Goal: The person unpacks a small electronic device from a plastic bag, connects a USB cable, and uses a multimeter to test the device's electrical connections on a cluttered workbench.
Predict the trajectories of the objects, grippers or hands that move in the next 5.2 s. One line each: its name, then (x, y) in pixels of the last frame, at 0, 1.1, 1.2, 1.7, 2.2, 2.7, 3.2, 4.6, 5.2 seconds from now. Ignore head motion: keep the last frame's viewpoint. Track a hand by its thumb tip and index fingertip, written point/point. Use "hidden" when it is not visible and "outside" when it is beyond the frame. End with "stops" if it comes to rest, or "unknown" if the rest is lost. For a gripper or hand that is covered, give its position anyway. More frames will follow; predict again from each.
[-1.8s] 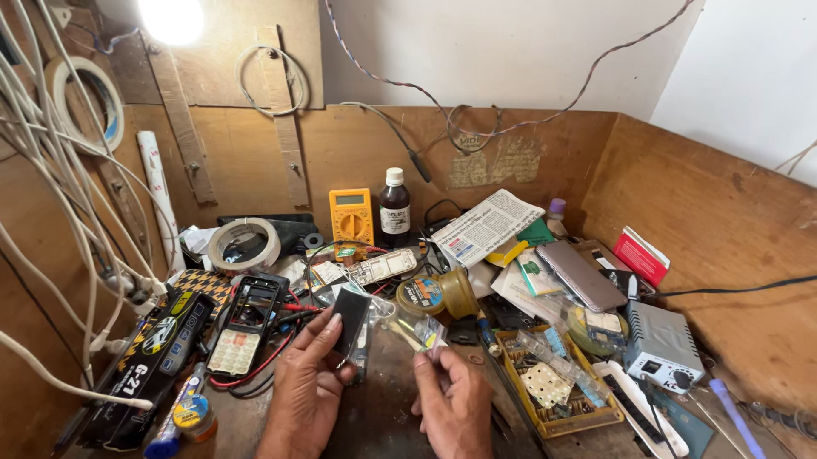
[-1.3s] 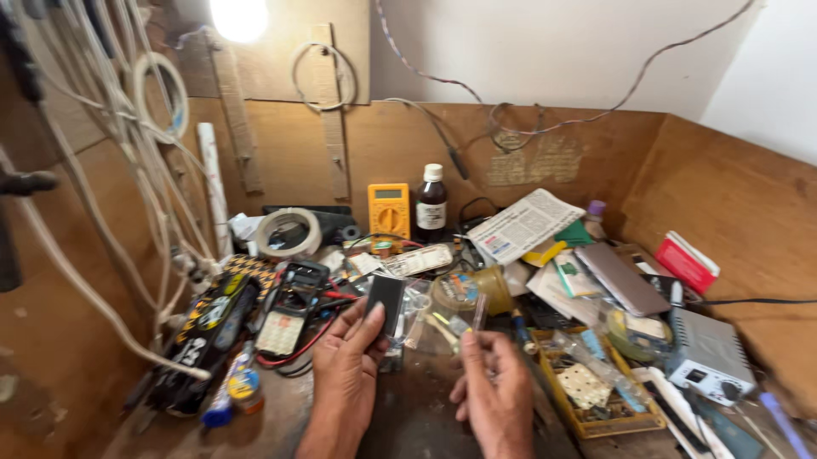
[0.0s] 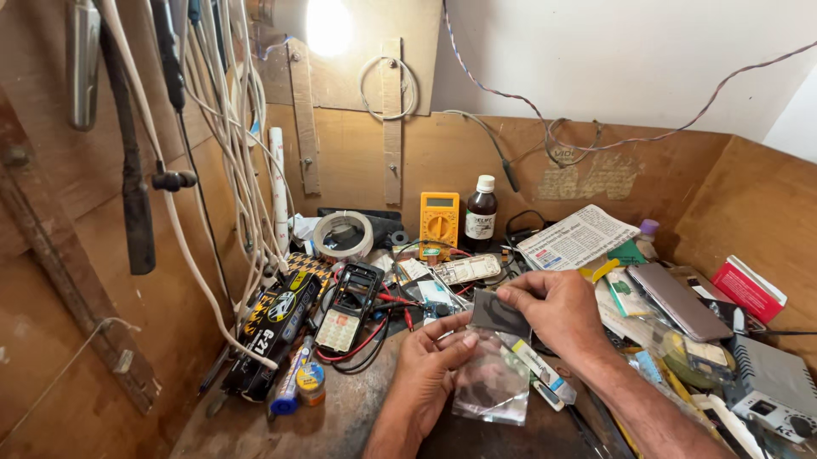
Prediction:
clear plastic bag: (494, 363) (503, 323) (505, 317) (488, 328) (481, 347) (484, 359) (496, 386) (501, 375) (474, 400)
flat black phone battery: (500, 314) (516, 286) (520, 281) (497, 293) (484, 320) (488, 336) (504, 368) (493, 367) (496, 377)
left hand: (473, 338)/(474, 317) (491, 362)/(493, 312) (491, 357)/(491, 314) (479, 329)/(488, 313) (476, 335)/(467, 305) (482, 346)/(478, 320) (495, 373)/(491, 342) (492, 364)/(482, 334) (458, 292)/(473, 254)
right hand: (504, 294)/(506, 290) (532, 266)/(530, 266) (539, 260)/(538, 261) (514, 269)/(511, 269) (548, 321)/(557, 316) (552, 332)/(561, 329) (541, 334)/(546, 324) (533, 358)/(542, 329) (520, 352)/(536, 331)

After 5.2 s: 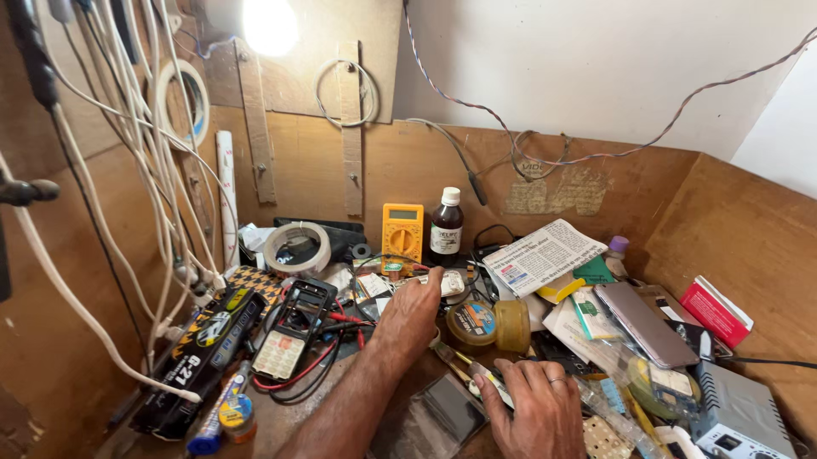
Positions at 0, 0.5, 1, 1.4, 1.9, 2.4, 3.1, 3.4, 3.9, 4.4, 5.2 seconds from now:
left hand: (419, 313)/(436, 272) (426, 302)/(442, 253) (420, 294)/(409, 270) (406, 288)/(409, 272) (409, 296)/(412, 295) (423, 329)/(413, 294) (432, 345)/(434, 321) (459, 367)/(463, 342) (467, 374)/(475, 353) (471, 372)/(470, 368) (427, 369)/(427, 364)
right hand: (479, 381)/(498, 357) (483, 382)/(503, 360) (484, 381)/(503, 359) (487, 383)/(505, 360) (488, 384)/(505, 365) (490, 387)/(506, 369) (491, 385)/(509, 366) (492, 384)/(513, 348) (496, 390)/(504, 382) (496, 396)/(498, 389) (481, 391)/(492, 366)

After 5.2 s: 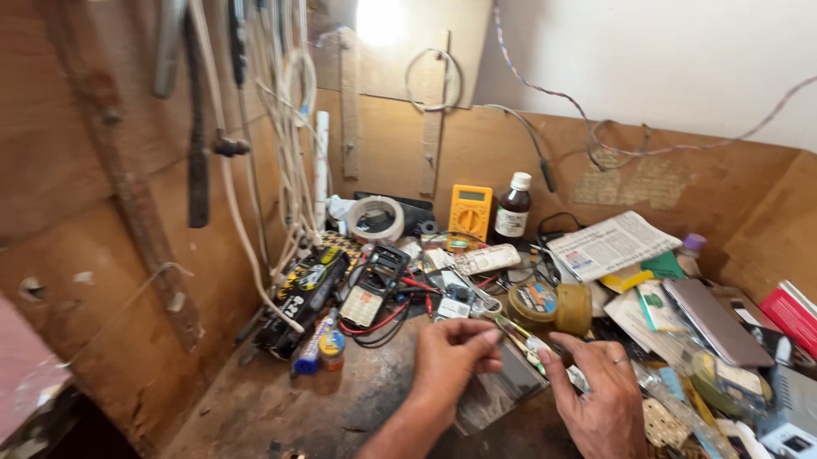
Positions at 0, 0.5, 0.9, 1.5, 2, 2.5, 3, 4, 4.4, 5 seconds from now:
phone circuit board with screen: (454, 306) (454, 306) (454, 306) (454, 306) (454, 306) (465, 303) (467, 288) (451, 300) (450, 301) (457, 310)
left hand: (492, 333)/(492, 330) (466, 314)/(480, 320) (443, 313)/(464, 321) (445, 323)/(465, 327) (441, 320)/(435, 300) (466, 329)/(446, 302) (447, 288)/(458, 290) (444, 300)/(465, 287) (444, 302)/(456, 280) (468, 338)/(445, 284)
right hand: (544, 356)/(556, 335) (489, 322)/(492, 309) (310, 347)/(314, 322) (343, 336)/(351, 309) (515, 335)/(522, 323) (521, 341)/(526, 330) (524, 337)/(526, 327) (507, 339)/(511, 327) (520, 336)/(522, 324) (525, 350)/(535, 348)

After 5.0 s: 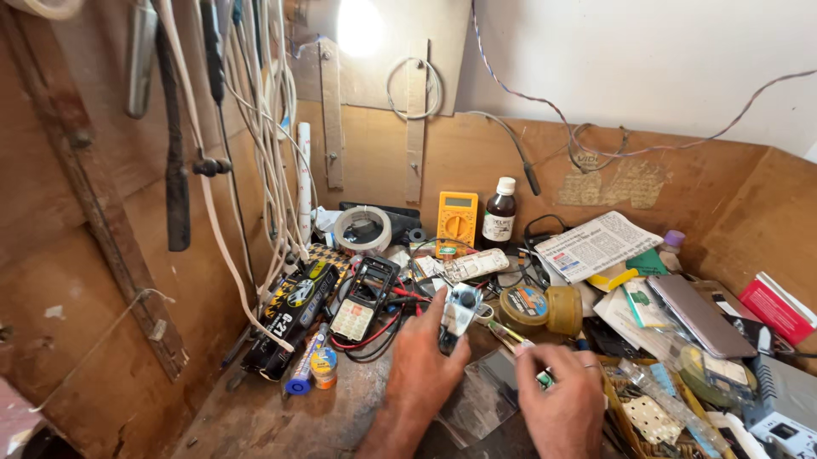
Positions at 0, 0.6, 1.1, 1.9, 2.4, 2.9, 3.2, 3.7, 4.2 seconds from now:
clear plastic bag: (483, 399) (483, 399) (490, 427) (485, 367) (495, 320) (499, 313) (534, 273) (621, 343) (604, 364)
flat black phone battery: (503, 374) (503, 374) (508, 366) (511, 329) (508, 288) (503, 325) (491, 342) (478, 338) (476, 318)
phone circuit board with screen: (456, 317) (424, 342) (424, 342) (424, 342) (424, 342) (424, 342) (424, 342) (424, 342) hidden
left hand: (464, 342)/(439, 289) (501, 369)/(483, 345) (524, 400)/(483, 360) (451, 308)/(477, 329) (430, 306)/(498, 322) (433, 310)/(491, 320) (452, 313)/(491, 322) (467, 330)/(469, 321) (459, 310)/(459, 298)
right hand: (521, 352)/(530, 349) (518, 365)/(525, 360) (539, 370)/(542, 364) (527, 307)/(526, 313) (522, 259)/(530, 251) (532, 261)/(535, 255) (587, 238)/(589, 241) (645, 322)/(656, 320) (505, 338)/(506, 317)

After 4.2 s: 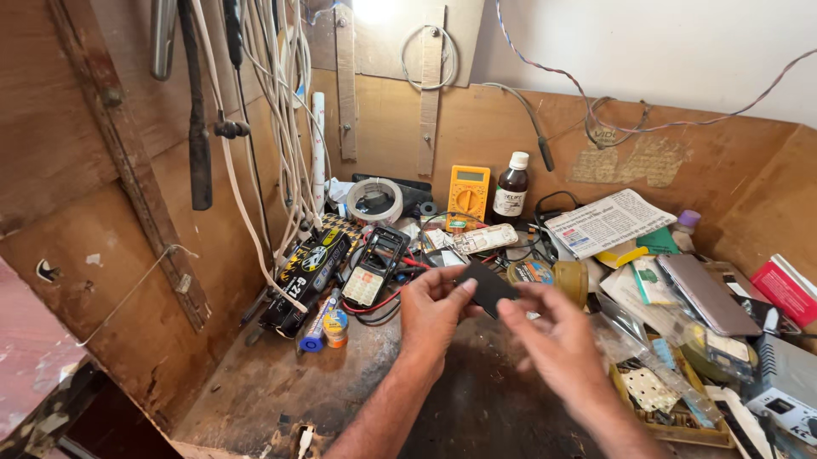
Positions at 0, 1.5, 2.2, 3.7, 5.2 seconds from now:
flat black phone battery: (486, 289) (508, 315) (495, 318) (499, 322) (478, 330)
phone circuit board with screen: hidden (455, 283) (440, 287) (431, 284) (428, 283)
left hand: (471, 282)/(471, 272) (432, 265)/(451, 265) (426, 265)/(448, 263) (420, 262)/(448, 264) (443, 271)/(458, 261)
right hand: (514, 310)/(516, 291) (515, 313)/(514, 314) (510, 314)/(510, 318) (522, 312)/(517, 317) (465, 224)/(489, 204)

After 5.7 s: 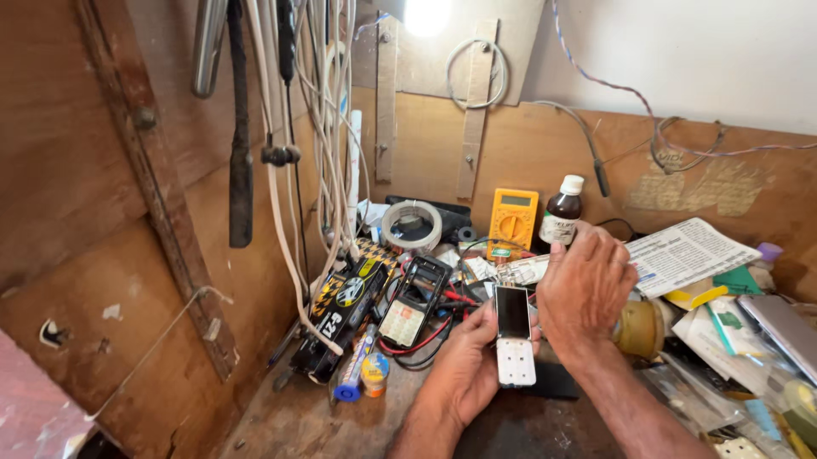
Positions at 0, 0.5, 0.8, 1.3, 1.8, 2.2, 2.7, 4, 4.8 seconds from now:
flat black phone battery: (553, 380) (553, 380) (553, 380) (553, 380) (553, 380) (553, 380) (553, 380) (599, 340) (555, 310)
phone circuit board with screen: (514, 337) (510, 354) (516, 346) (513, 353) (511, 354) (510, 355) (504, 329) (498, 325) (497, 321)
left hand: (495, 308)/(517, 299) (495, 309)/(515, 298) (500, 309)/(517, 295) (500, 312)/(516, 302) (496, 309)/(515, 294) (497, 308)/(516, 296) (486, 297)/(509, 298) (473, 297)/(497, 295) (479, 296)/(500, 299)
right hand: (551, 246)/(578, 226) (515, 256)/(538, 226) (525, 256)/(556, 226) (533, 269)/(550, 227) (520, 272)/(535, 226) (519, 278)/(536, 236) (569, 317)/(578, 293) (589, 344)/(592, 334) (569, 309)/(561, 282)

